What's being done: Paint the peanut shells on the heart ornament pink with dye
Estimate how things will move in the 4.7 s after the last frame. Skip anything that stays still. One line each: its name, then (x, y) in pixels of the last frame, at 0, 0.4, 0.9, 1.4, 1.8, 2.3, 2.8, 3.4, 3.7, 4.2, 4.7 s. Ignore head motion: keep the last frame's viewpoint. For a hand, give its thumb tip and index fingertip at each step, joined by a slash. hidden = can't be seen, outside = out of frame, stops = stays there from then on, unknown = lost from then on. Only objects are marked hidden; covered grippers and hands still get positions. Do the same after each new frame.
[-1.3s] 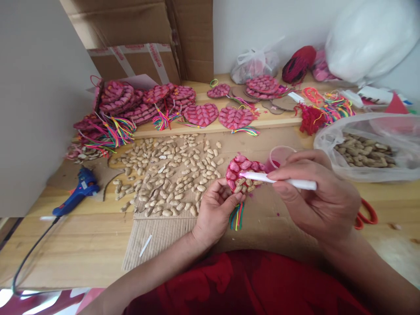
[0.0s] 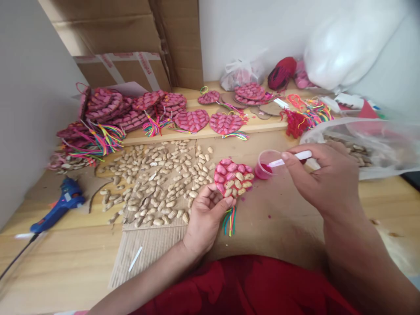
white brush pen: (289, 159) (275, 181) (268, 182) (273, 178) (275, 177) (269, 180) (269, 176) (268, 176) (266, 178) (267, 178) (269, 175)
right hand: (285, 156)/(289, 154) (272, 182)/(272, 176) (263, 184)/(263, 178) (268, 180)/(268, 174) (270, 180)/(270, 174) (265, 184)/(264, 178) (265, 180)/(265, 174) (264, 181)/(264, 174) (263, 181)/(263, 175) (264, 180)/(264, 174) (265, 177)/(264, 171)

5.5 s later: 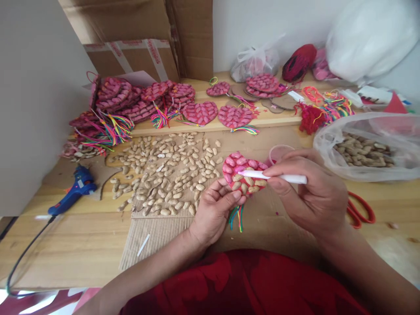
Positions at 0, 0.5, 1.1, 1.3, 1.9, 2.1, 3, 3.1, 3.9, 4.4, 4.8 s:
white brush pen: (273, 176) (277, 172) (280, 173) (288, 168) (286, 168) (279, 173) (320, 156) (322, 151) (291, 159) (314, 154) (300, 170)
right hand: (270, 180)/(269, 173) (275, 175)/(273, 171) (277, 175)/(274, 170) (284, 170)/(281, 166) (281, 170)/(279, 166) (275, 175)/(275, 170) (322, 153)/(318, 153) (320, 147)/(320, 145) (286, 155)/(288, 155) (311, 150)/(314, 148) (298, 167)/(297, 166)

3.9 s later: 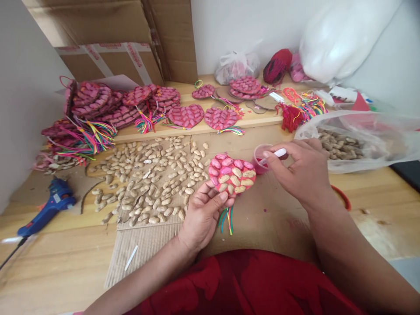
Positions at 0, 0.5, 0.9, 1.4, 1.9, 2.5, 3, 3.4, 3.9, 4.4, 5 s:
white brush pen: (273, 157) (292, 151) (277, 168) (275, 166) (275, 168) (277, 171) (277, 171) (275, 167) (278, 166) (277, 168) (275, 170)
right hand: (269, 153)/(271, 153) (289, 148)/(292, 146) (276, 165)/(274, 164) (272, 165)/(271, 164) (272, 167)/(270, 165) (272, 171)/(271, 169) (275, 168)/(271, 169) (276, 166)/(270, 165) (278, 166)/(271, 166) (277, 167)/(272, 166) (275, 168)/(271, 168)

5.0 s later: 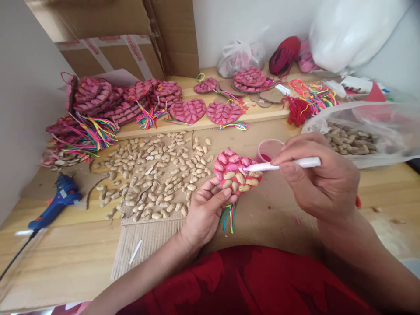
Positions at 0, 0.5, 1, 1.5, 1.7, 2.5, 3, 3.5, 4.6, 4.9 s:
white brush pen: (282, 165) (277, 173) (275, 173) (276, 169) (276, 169) (270, 175) (289, 167) (282, 154) (274, 171) (268, 171)
right hand: (282, 164)/(277, 164) (271, 174)/(269, 171) (267, 175)/(267, 171) (271, 172)/(269, 168) (270, 173)/(269, 169) (261, 180)/(262, 176) (283, 165)/(281, 163) (275, 149)/(280, 151) (268, 172)/(266, 170) (262, 172)/(261, 171)

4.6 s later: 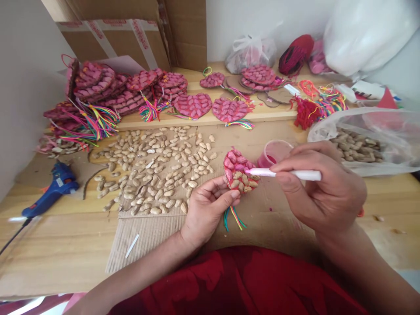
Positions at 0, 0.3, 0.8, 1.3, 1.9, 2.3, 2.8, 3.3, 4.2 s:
white brush pen: (283, 173) (277, 173) (279, 170) (281, 174) (287, 172) (285, 172) (291, 169) (296, 168) (294, 173)
left hand: (240, 192)/(235, 178) (240, 191)/(237, 178) (240, 192)/(237, 178) (236, 189)/(234, 178) (231, 185)/(229, 179) (230, 184)/(229, 179) (230, 185)/(230, 181) (229, 185)/(229, 180) (232, 188)/(231, 180)
right hand: (277, 173)/(276, 172) (269, 173)/(269, 172) (273, 170)/(275, 168) (273, 174)/(275, 172) (280, 172)/(280, 171) (283, 170)/(280, 169) (284, 169)/(284, 168) (291, 165)/(291, 166) (286, 175)/(287, 172)

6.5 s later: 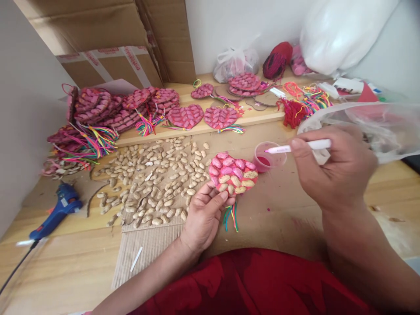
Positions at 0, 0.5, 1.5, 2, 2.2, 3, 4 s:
white brush pen: (298, 147) (285, 170) (286, 167) (282, 171) (282, 169) (280, 171) (285, 168)
right hand: (291, 146)/(293, 145) (282, 167)/(278, 167) (282, 165)/(279, 166) (276, 169)/(276, 169) (276, 169)/(275, 169) (276, 172)/(274, 171) (279, 169)/(277, 168)

